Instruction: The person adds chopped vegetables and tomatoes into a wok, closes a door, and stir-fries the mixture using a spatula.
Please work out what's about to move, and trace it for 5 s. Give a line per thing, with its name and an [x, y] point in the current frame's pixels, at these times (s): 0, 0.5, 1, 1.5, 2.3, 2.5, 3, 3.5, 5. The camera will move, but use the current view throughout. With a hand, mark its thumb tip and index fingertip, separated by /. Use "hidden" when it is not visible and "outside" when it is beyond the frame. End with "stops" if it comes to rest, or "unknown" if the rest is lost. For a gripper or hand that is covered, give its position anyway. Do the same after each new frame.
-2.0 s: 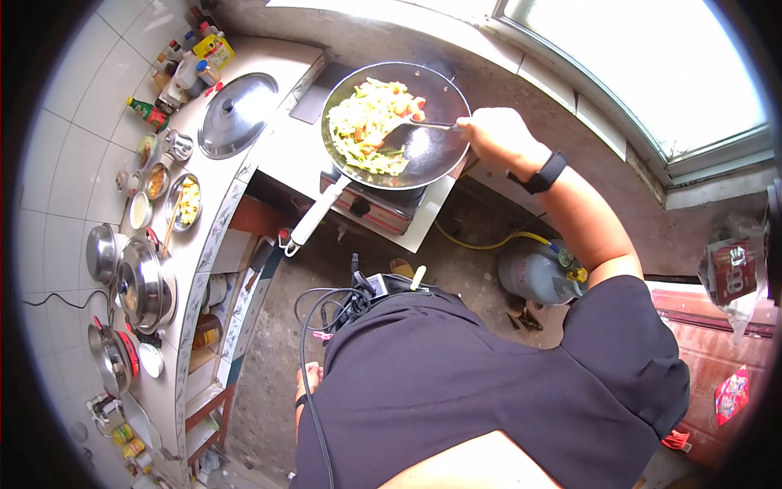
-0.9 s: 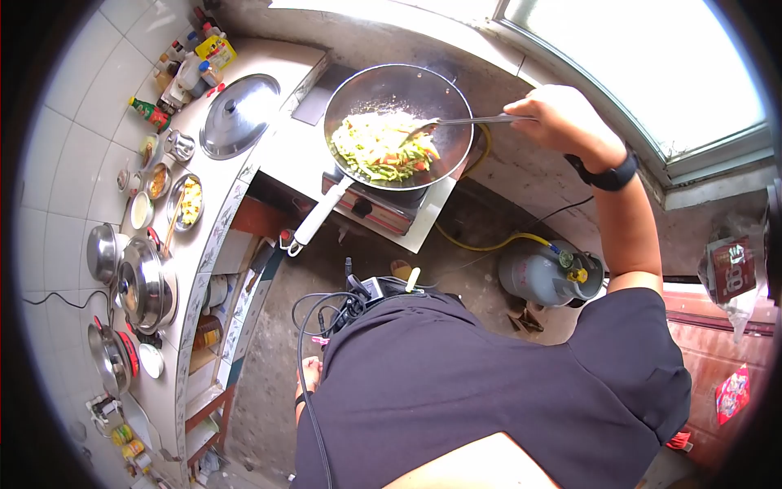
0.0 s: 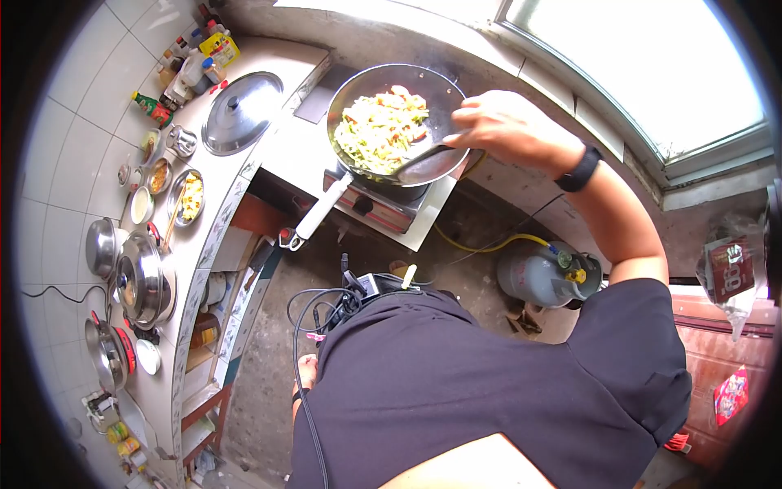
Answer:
metal spatula: [418, 159] [435, 120] [433, 149] [483, 83] [458, 110] [460, 80] [408, 104] [474, 148] [456, 133]
chopped vegetable and tomato mixture: [380, 130] [394, 128] [396, 124] [389, 124] [385, 137] [388, 137] [394, 143] [392, 145] [385, 139]
left hand: [314, 358]/[315, 356] [309, 358]/[312, 359] [307, 356]/[310, 356] [308, 359]/[311, 359] [309, 353]/[310, 352] [311, 358]/[312, 356] [315, 374]/[316, 372] [307, 348]/[310, 346] [309, 350]/[311, 350]
right hand: [474, 136]/[453, 134] [482, 127]/[471, 113] [487, 160]/[484, 149] [527, 83]/[534, 90] [512, 107]/[512, 105] [497, 77]/[507, 85] [454, 93]/[448, 86] [525, 148]/[520, 138] [515, 141]/[509, 129]

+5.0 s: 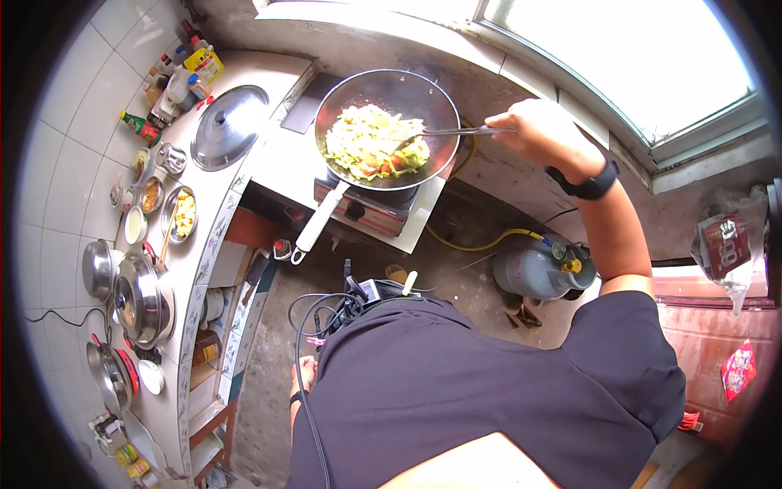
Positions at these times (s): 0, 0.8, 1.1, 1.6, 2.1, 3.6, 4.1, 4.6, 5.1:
metal spatula: [442, 132] [427, 149] [372, 144] [437, 134] [436, 152] [427, 178] stops
chopped vegetable and tomato mixture: [374, 143] [368, 131] [365, 127] [384, 132] stops
right hand: [500, 136]/[493, 125] [484, 134]/[467, 128] [416, 135]/[405, 132] [482, 144]/[478, 132] [472, 172]/[472, 164] [449, 220]/[454, 205] [452, 222]/[462, 217] stops

